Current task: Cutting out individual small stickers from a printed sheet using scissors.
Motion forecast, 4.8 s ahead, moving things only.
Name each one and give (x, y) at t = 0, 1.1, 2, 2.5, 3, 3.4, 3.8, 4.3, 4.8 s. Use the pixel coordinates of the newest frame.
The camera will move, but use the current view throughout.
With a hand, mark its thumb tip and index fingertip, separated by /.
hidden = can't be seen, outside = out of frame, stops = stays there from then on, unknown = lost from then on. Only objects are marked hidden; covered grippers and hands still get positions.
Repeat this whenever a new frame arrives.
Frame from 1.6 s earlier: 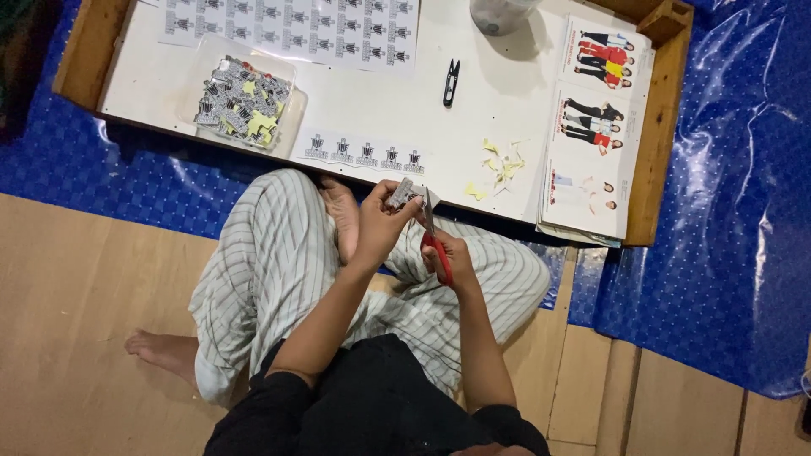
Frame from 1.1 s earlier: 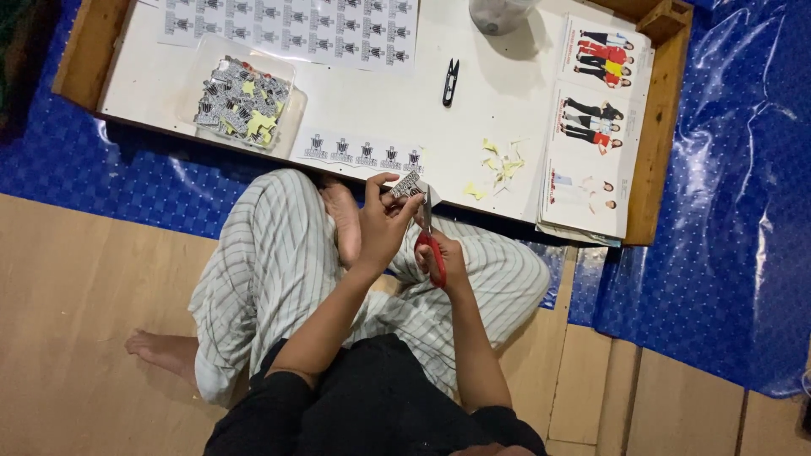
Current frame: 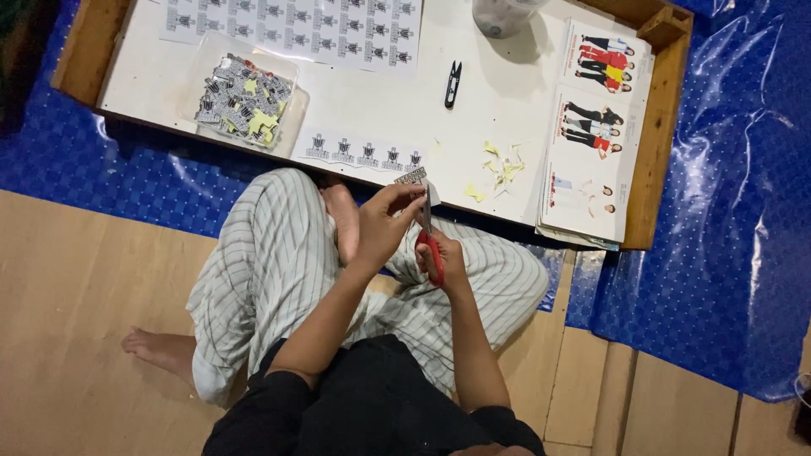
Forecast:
single black-and-white sticker: (413, 182) (417, 187) (417, 190) (417, 191) (417, 195) (417, 195) (418, 196) (421, 194) (427, 196)

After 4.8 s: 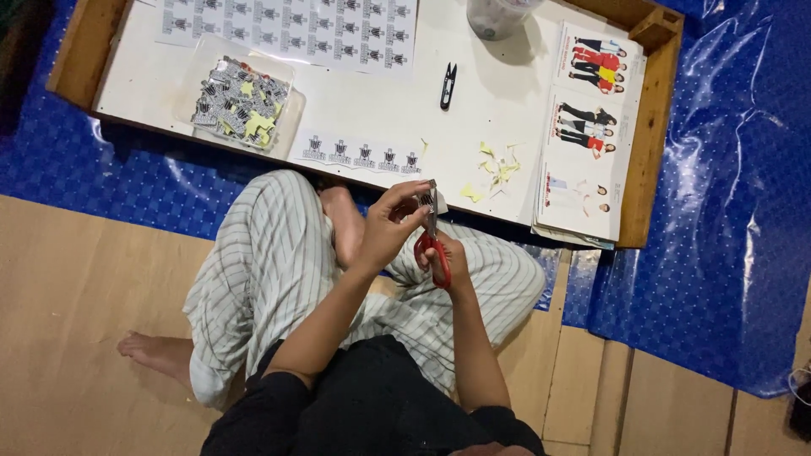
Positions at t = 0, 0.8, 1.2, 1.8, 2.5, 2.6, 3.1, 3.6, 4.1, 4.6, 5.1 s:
red-handled scissors: (431, 237) (434, 239) (435, 240) (435, 239) (433, 239) (433, 239) (432, 237) (455, 220) (476, 196) (455, 222) (457, 214)
single black-and-white sticker: (426, 196) (416, 204) (417, 204) (416, 203) (415, 203) (414, 203) (418, 201) (448, 185) (448, 163) (374, 163) (376, 189)
left hand: (430, 208)/(429, 185) (424, 210)/(422, 197) (427, 211)/(422, 198) (426, 209)/(422, 197) (425, 210)/(421, 199) (426, 209)/(421, 199) (422, 207)/(414, 187) (456, 187)/(449, 181) (448, 157)/(442, 154) (381, 164)/(369, 156) (371, 187)/(375, 179)
right hand: (421, 250)/(420, 263) (425, 250)/(416, 247) (421, 248)/(423, 269) (423, 247)/(426, 265) (421, 247)/(424, 264) (420, 248)/(425, 264) (420, 249)/(416, 235) (446, 219)/(443, 235) (472, 193)/(465, 183) (457, 213)/(444, 212) (451, 206)/(441, 204)

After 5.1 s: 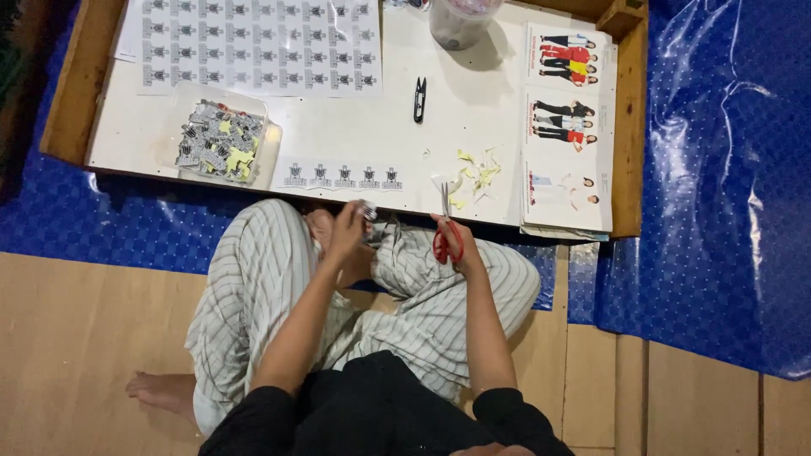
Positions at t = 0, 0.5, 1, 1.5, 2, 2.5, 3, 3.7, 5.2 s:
red-handled scissors: (447, 225) (437, 238) (440, 233) (442, 231) (448, 228) (439, 232) (412, 251) stops
single black-and-white sticker: (366, 210) (412, 251) (416, 241) (412, 234) (423, 220) (418, 215) (400, 197) stops
left hand: (361, 209)/(365, 201) (416, 254)/(412, 251) (417, 248)/(413, 242) (412, 237)/(408, 238) (416, 224)/(411, 224) (408, 221)/(412, 211) (398, 214)/(396, 198) stops
right hand: (439, 219)/(432, 218) (418, 252)/(424, 219) (417, 243)/(433, 217) (416, 240)/(435, 214) (425, 229)/(445, 210) (423, 229)/(427, 213) (396, 257)/(398, 259) (397, 252)/(402, 261) (397, 250)/(405, 269)

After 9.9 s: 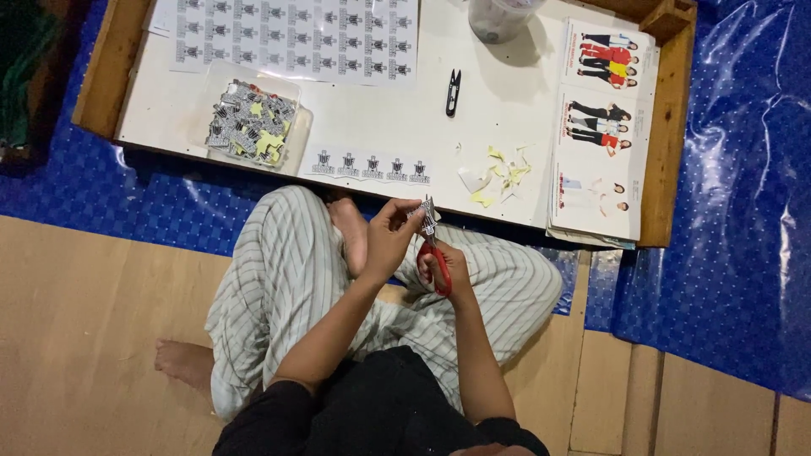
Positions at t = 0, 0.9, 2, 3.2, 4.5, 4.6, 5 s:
red-handled scissors: (431, 247) (430, 249) (435, 245) (485, 211) (459, 226) (451, 229) (435, 241)
single black-and-white sticker: (426, 217) (425, 221) (437, 219) (491, 192) hidden hidden hidden
strip of five stickers: (370, 166) (370, 166) (370, 166) (370, 166) (384, 182) (384, 187) (379, 192)
left hand: (422, 214)/(420, 202) (423, 215)/(422, 207) (431, 222)/(424, 220) (485, 193)/(479, 191) (396, 205)/(397, 186) (396, 198)/(397, 189) (392, 197)/(392, 191)
right hand: (421, 251)/(424, 267) (423, 252)/(422, 268) (431, 248)/(428, 266) (483, 209)/(475, 226) (446, 223)/(446, 217) (437, 228)/(436, 226) (427, 238)/(425, 250)

